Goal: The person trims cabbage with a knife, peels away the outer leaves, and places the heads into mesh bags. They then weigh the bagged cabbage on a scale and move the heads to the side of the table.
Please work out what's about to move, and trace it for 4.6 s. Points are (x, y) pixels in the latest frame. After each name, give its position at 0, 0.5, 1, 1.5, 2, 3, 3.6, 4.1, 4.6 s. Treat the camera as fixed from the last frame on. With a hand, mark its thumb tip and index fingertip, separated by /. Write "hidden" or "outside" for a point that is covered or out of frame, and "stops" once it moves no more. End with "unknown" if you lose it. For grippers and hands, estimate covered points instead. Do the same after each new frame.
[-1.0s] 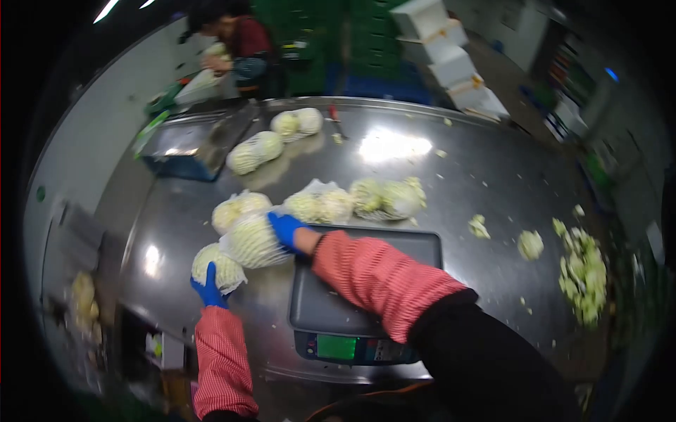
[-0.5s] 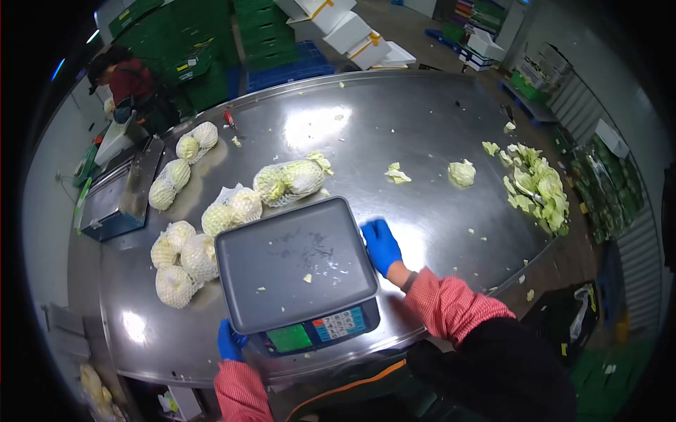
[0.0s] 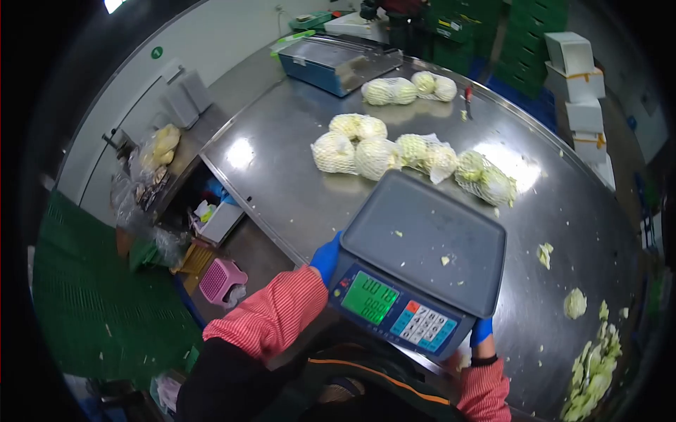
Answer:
digital weighing scale: (417, 264) (281, 215) (279, 186) hidden hidden hidden hidden hidden hidden
trimming knife: (586, 366) (586, 366) (586, 366) (586, 366) (586, 366) outside (472, 358) (486, 329) hidden
left hand: (336, 232)/(351, 244) (231, 194)/(242, 199) (268, 179)/(276, 186) (367, 340)/(354, 345) (501, 399)/(508, 392) (495, 409)/(513, 397) (489, 391)/(509, 383) (467, 384)/(479, 378) (491, 401)/(511, 393)
right hand: (476, 296)/(470, 289) (324, 244)/(318, 251) (332, 254)/(340, 256) (480, 411)/(469, 406) (565, 407)/(563, 406) outside (479, 374)/(476, 370) (483, 350)/(479, 348) (493, 384)/(488, 381)

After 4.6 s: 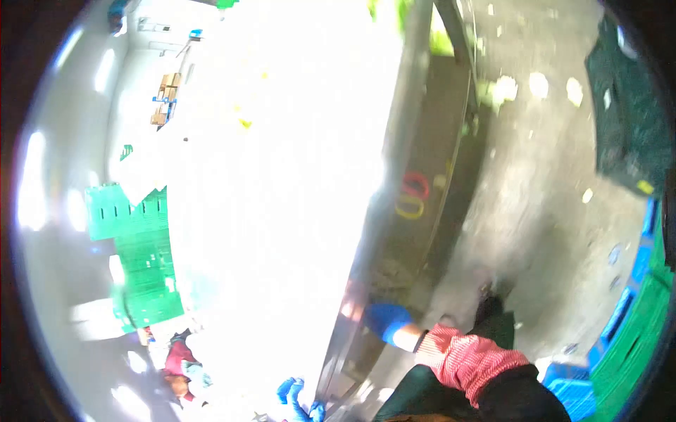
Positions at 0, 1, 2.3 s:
pile of cabbage leaves: hidden (306, 58) (349, 12)
left hand: (319, 403)/(295, 383) (227, 109)/(207, 118) (259, 16)/(242, 33)
right hand: (365, 320)/(370, 319) (308, 38)/(260, 24) (290, 52)/(294, 51)

